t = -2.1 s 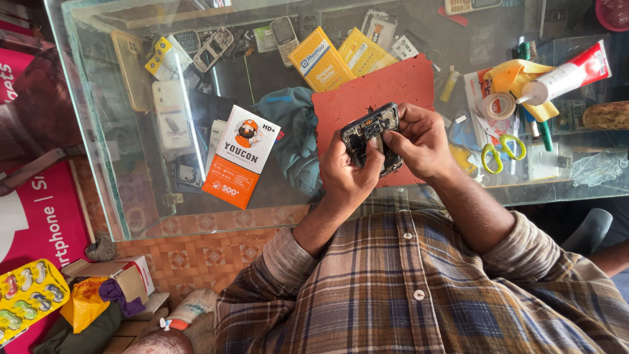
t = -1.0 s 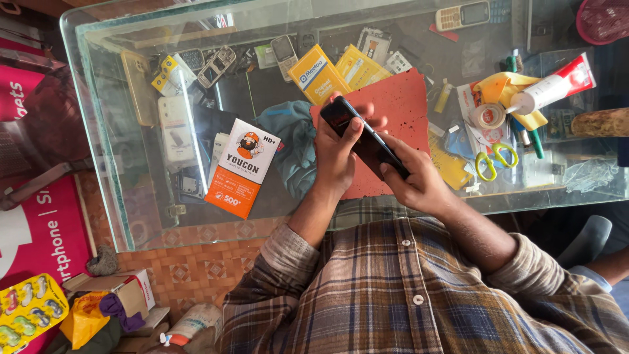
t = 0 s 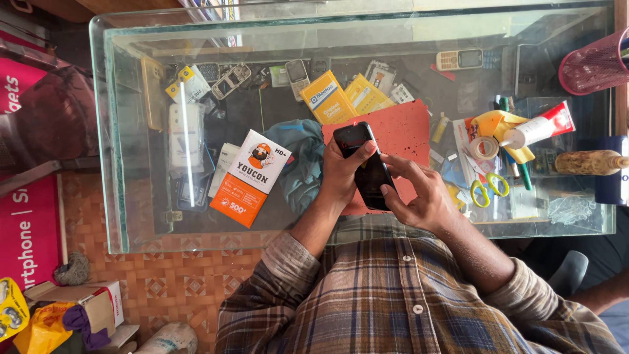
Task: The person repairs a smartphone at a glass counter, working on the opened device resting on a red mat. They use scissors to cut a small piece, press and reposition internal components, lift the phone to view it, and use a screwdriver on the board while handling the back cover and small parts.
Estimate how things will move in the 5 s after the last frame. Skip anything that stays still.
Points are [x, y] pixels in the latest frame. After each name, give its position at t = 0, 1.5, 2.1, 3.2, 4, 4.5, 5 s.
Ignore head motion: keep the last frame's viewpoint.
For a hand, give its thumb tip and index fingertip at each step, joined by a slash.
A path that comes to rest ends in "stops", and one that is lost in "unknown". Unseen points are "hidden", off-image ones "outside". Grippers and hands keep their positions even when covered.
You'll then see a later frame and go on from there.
opened smartphone: [366, 165] [366, 167] [368, 167] [384, 164] [369, 172] [379, 172] [379, 172]
left hand: [370, 144]/[362, 137] [373, 148]/[365, 142] [374, 147]/[366, 140] [346, 197]/[343, 141] [364, 193]/[354, 170] [545, 273]/[548, 252] [603, 224]/[603, 201]
right hand: [386, 189]/[386, 156] [388, 197]/[388, 159] [385, 200]/[390, 157] [402, 172]/[396, 166] [528, 204]/[536, 197] outside outside

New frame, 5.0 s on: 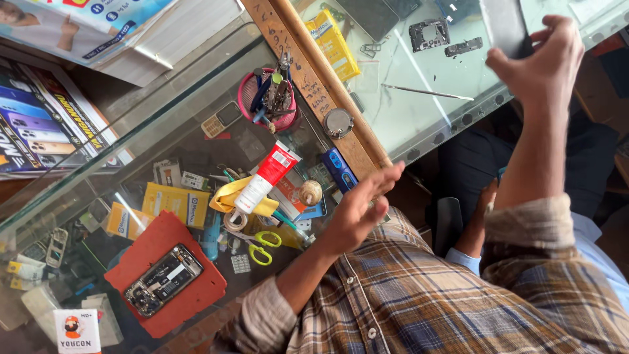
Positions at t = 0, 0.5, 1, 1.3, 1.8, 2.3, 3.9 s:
black phone back cover: [505, 22] [380, 118] [392, 116] [385, 115] [386, 114] [387, 117] [388, 219]
square black motherboard cover: [429, 35] [429, 35] [429, 35] [429, 35] [429, 35] [429, 35] [512, 29]
narrow black speaker module: [463, 47] [463, 47] [446, 59] [393, 123] [393, 122] [393, 124] [386, 238]
left hand: [385, 206]/[396, 169] [385, 128]/[393, 111] [363, 114]/[403, 105] [368, 115]/[392, 110] [369, 111]/[398, 102] [367, 112]/[397, 102] [355, 219]/[408, 207]
right hand: [496, 59]/[543, 20] [464, 70]/[465, 52] [460, 63]/[461, 57] [411, 123]/[404, 110] [472, 22]/outside [475, 42]/[474, 45] [519, 22]/outside

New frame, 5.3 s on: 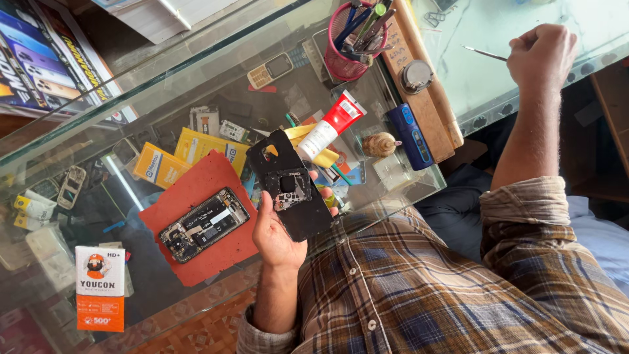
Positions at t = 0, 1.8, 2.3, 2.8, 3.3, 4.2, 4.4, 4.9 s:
black phone back cover: [289, 185] [254, 198] [252, 197] [236, 204] [210, 230] [154, 237] [152, 236] [153, 225]
square black motherboard cover: [290, 187] [257, 198] [253, 199] [238, 206] [213, 231] [156, 237] [156, 238] [165, 233]
narrow black speaker module: hidden hidden hidden hidden hidden hidden [204, 207] [276, 172]
left hand: [260, 192]/[294, 168] [226, 207]/[255, 178] [223, 208]/[254, 179] [208, 219]/[237, 187] [187, 246]/[199, 220] [137, 254]/[129, 250] [158, 249]/[131, 243] [188, 234]/[123, 226]
right hand: [515, 39]/[516, 39] [579, 2]/outside unknown

